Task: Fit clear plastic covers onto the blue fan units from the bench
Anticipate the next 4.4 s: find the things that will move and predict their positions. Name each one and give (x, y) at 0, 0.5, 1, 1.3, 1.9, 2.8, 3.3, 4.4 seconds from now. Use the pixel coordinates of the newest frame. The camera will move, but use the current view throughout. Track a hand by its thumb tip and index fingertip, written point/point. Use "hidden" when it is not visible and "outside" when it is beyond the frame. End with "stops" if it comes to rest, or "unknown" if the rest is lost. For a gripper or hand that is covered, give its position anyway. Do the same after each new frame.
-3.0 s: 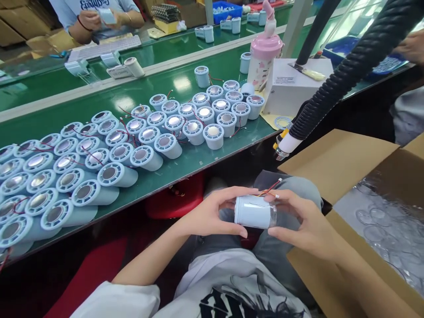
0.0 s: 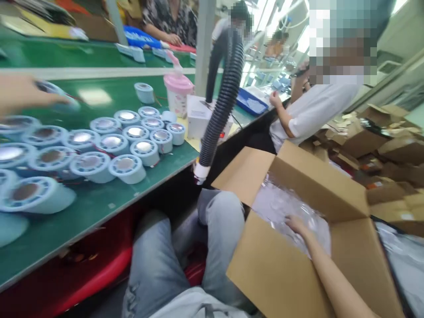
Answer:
light blue fan unit: (38, 194) (38, 194) (98, 249) (163, 273) (176, 253) (169, 262) (174, 260) (167, 263)
clear plastic cover: hidden hidden (219, 240) (188, 240) (184, 249) (180, 257) (184, 257) (179, 258)

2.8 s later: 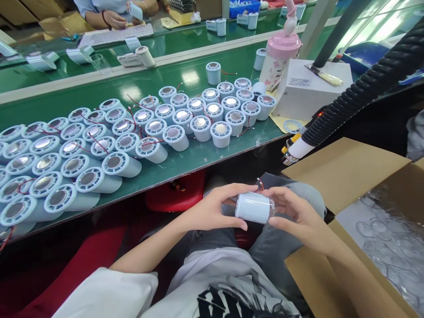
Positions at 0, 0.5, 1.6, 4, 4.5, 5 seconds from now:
light blue fan unit: (252, 208) (255, 209) (251, 207) (196, 60) stops
clear plastic cover: (260, 208) (262, 210) (258, 209) (197, 64) stops
light blue fan unit: (176, 138) (176, 138) (176, 138) (187, 146) (230, 214) (243, 199)
clear plastic cover: hidden hidden hidden (357, 191) (252, 192) (254, 203)
left hand: (250, 233)/(260, 188) (251, 233)/(262, 191) (249, 225)/(253, 188) (202, 155)/(180, 143) (242, 193)/(245, 203) (252, 220)/(250, 187)
right hand: (268, 217)/(262, 196) (270, 202)/(263, 198) (269, 216)/(263, 198) (363, 185)/(333, 169) (250, 206)/(236, 188) (256, 205)/(259, 214)

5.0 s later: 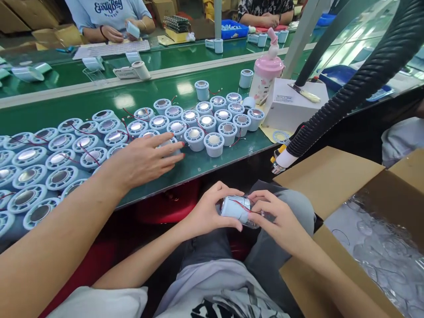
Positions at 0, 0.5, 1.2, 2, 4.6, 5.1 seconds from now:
light blue fan unit: (236, 209) (240, 211) (241, 218) (242, 221) (165, 81) (165, 81)
clear plastic cover: (248, 213) (246, 211) (248, 219) (250, 222) (165, 84) (165, 84)
light blue fan unit: (170, 148) (170, 148) (170, 148) (170, 148) (170, 148) (166, 167)
left hand: (246, 230)/(243, 196) (243, 229)/(243, 193) (239, 245)/(249, 199) (238, 249)/(251, 204) (177, 134)/(157, 135) (178, 169)/(168, 156)
right hand: (249, 214)/(252, 224) (254, 229)/(247, 210) (256, 231)/(253, 206) (259, 206)/(252, 214) unknown

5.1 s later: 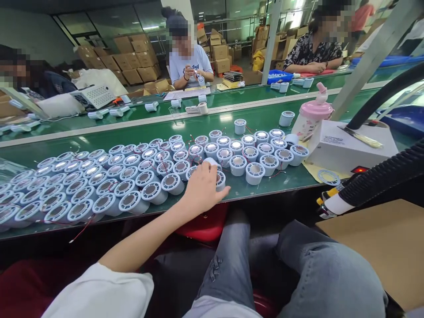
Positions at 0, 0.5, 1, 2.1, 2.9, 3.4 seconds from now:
light blue fan unit: (218, 181) (244, 210) (270, 248) (283, 243) (285, 248) (285, 251)
clear plastic cover: hidden hidden (290, 242) (291, 249) (293, 252) (294, 257)
left hand: (225, 185)/(218, 172) (244, 215)/(242, 202) (278, 250)/(282, 248) (282, 265)/(286, 227) (278, 280)/(293, 233) (275, 283)/(294, 236)

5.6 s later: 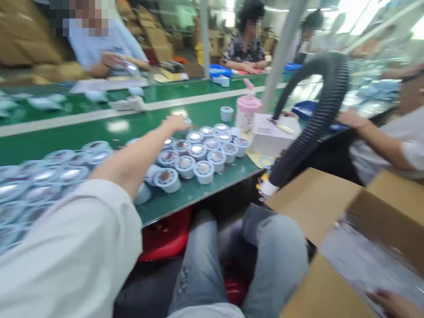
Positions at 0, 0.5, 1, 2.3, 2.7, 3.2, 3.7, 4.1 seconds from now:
light blue fan unit: (168, 180) (166, 183) (194, 221) (232, 248) (233, 254) (235, 256) (236, 259) (236, 260)
clear plastic cover: hidden hidden (278, 258) (238, 251) (238, 256) (240, 259) (242, 262) (242, 263)

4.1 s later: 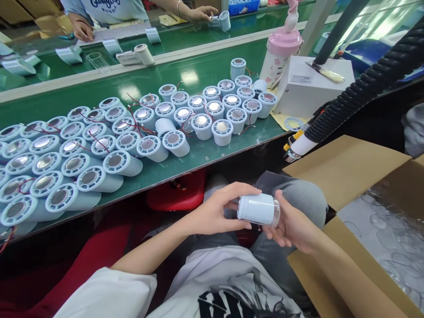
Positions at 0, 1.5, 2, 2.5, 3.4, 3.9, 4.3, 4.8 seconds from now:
light blue fan unit: (257, 209) hidden (227, 65) stops
clear plastic cover: (264, 211) hidden (227, 67) stops
light blue fan unit: (176, 142) (176, 142) (173, 145) (214, 187) (241, 216) (249, 203) (260, 208) (258, 205)
clear plastic cover: hidden hidden hidden (289, 208) (265, 201) (265, 204) stops
right hand: (274, 190)/(255, 218) (341, 218)/(349, 230) unknown

